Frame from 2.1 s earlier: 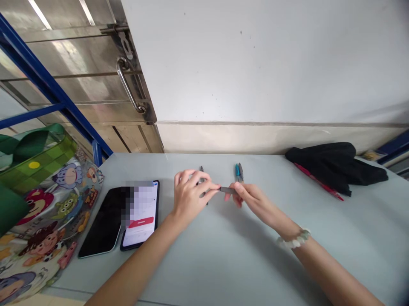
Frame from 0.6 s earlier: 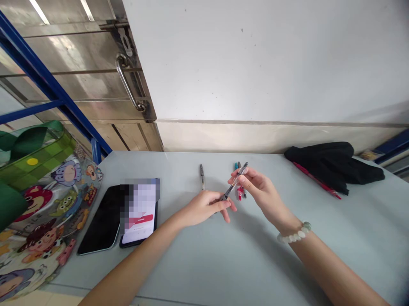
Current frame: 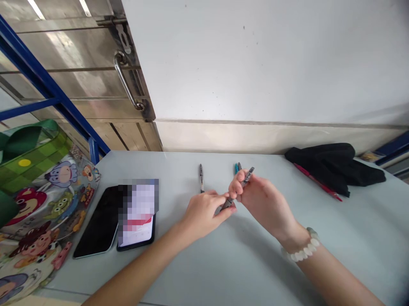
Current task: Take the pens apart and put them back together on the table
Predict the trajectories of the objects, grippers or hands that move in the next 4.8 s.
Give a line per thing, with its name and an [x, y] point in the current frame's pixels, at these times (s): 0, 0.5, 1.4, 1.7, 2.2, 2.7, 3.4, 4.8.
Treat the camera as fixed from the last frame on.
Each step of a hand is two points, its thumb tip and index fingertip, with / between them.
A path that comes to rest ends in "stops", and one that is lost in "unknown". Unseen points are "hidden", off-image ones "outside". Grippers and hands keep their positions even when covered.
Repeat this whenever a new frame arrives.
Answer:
gray retractable pen: [235, 192] [249, 196] [258, 188] [246, 179] [229, 180] stops
gray retractable pen: [202, 180] [202, 180] [202, 180] [201, 182] [203, 178] [233, 184] [227, 187] [222, 187]
left hand: [234, 207]/[228, 211] [235, 214]/[228, 213] [205, 190]/[203, 186] [202, 192]/[204, 188] [205, 188]/[210, 188] [225, 200]/[227, 204] [217, 192]/[221, 195] [215, 189]/[215, 189]
right hand: [251, 171]/[242, 182] [267, 169]/[272, 187] [267, 161]/[272, 178] [256, 168]/[244, 178] [222, 198]/[226, 184] [245, 168]/[243, 177] [234, 179]/[243, 185] [231, 188]/[228, 180]

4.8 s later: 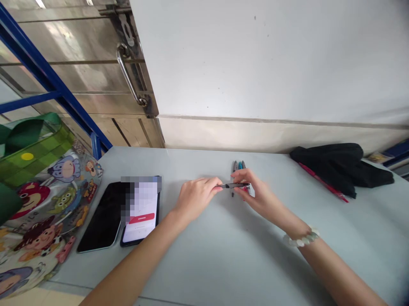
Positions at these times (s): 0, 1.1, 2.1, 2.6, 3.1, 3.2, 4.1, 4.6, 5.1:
gray retractable pen: [228, 185] [226, 189] [227, 189] [226, 188] [223, 189] [223, 189] [221, 187] [219, 186] [225, 188]
right hand: [235, 186]/[233, 179] [234, 189]/[232, 191] [240, 185]/[236, 187] [254, 178]/[246, 178] [265, 172]/[258, 172] [265, 172]/[258, 173] [251, 175]/[249, 174] [250, 178]/[243, 179] [244, 183]/[235, 185]

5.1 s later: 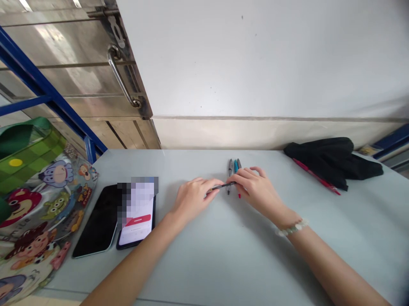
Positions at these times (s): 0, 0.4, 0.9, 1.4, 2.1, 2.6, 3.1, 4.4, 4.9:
left hand: [216, 189]/[222, 185] [216, 189]/[216, 187] [217, 189]/[217, 187] [217, 190]/[216, 191] stops
right hand: [239, 180]/[230, 183] [230, 187]/[227, 187] [227, 186]/[226, 187] [226, 186]/[228, 190] [225, 186]/[226, 191] [228, 184]/[233, 196] [227, 186]/[229, 194] [227, 184]/[231, 199] [226, 188]/[227, 191]

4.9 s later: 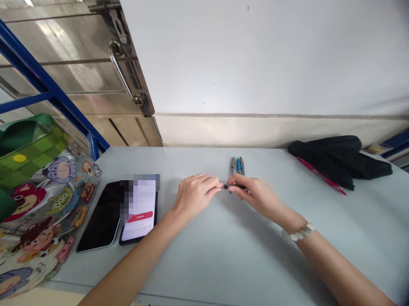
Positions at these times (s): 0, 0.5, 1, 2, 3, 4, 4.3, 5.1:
gray retractable pen: [223, 186] [224, 186] [222, 184] [221, 190] [260, 187] stops
left hand: [219, 186]/[216, 190] [221, 187]/[217, 189] [220, 185]/[218, 184] [227, 189]/[227, 184] [230, 212]/[229, 202] [228, 208]/[230, 202] [227, 206]/[229, 202] [223, 199]/[227, 203]
right hand: [228, 186]/[229, 189] [230, 182]/[232, 192] [238, 174]/[230, 183] [240, 169]/[227, 173] [275, 160]/[281, 175] stops

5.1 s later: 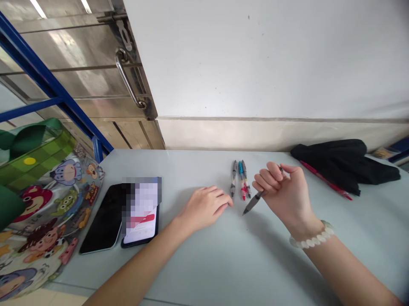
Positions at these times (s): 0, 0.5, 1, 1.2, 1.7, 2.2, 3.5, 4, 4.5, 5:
gray retractable pen: [262, 192] [258, 193] [259, 196] [259, 195] [242, 193] [234, 182] [231, 174] stops
gray pen with clear barrel: [246, 178] [246, 178] [246, 178] [246, 178] [246, 178] [246, 178] [248, 177] [214, 178] [227, 190] [231, 187]
left hand: [225, 203]/[229, 207] [224, 203]/[230, 206] [225, 202]/[231, 202] [227, 204]/[232, 205] [232, 210]/[237, 201] [211, 188]/[219, 183] [213, 191]/[221, 190] [219, 183]/[219, 176] [228, 194]/[224, 192] [222, 189]/[224, 202]
right hand: [275, 166]/[285, 180] [269, 167]/[279, 180] [266, 170]/[275, 178] [268, 164]/[272, 177] [257, 167]/[254, 182] [229, 189]/[232, 186] [254, 185]/[249, 180] [224, 196]/[226, 199] [235, 179]/[238, 184] [236, 180]/[240, 183]

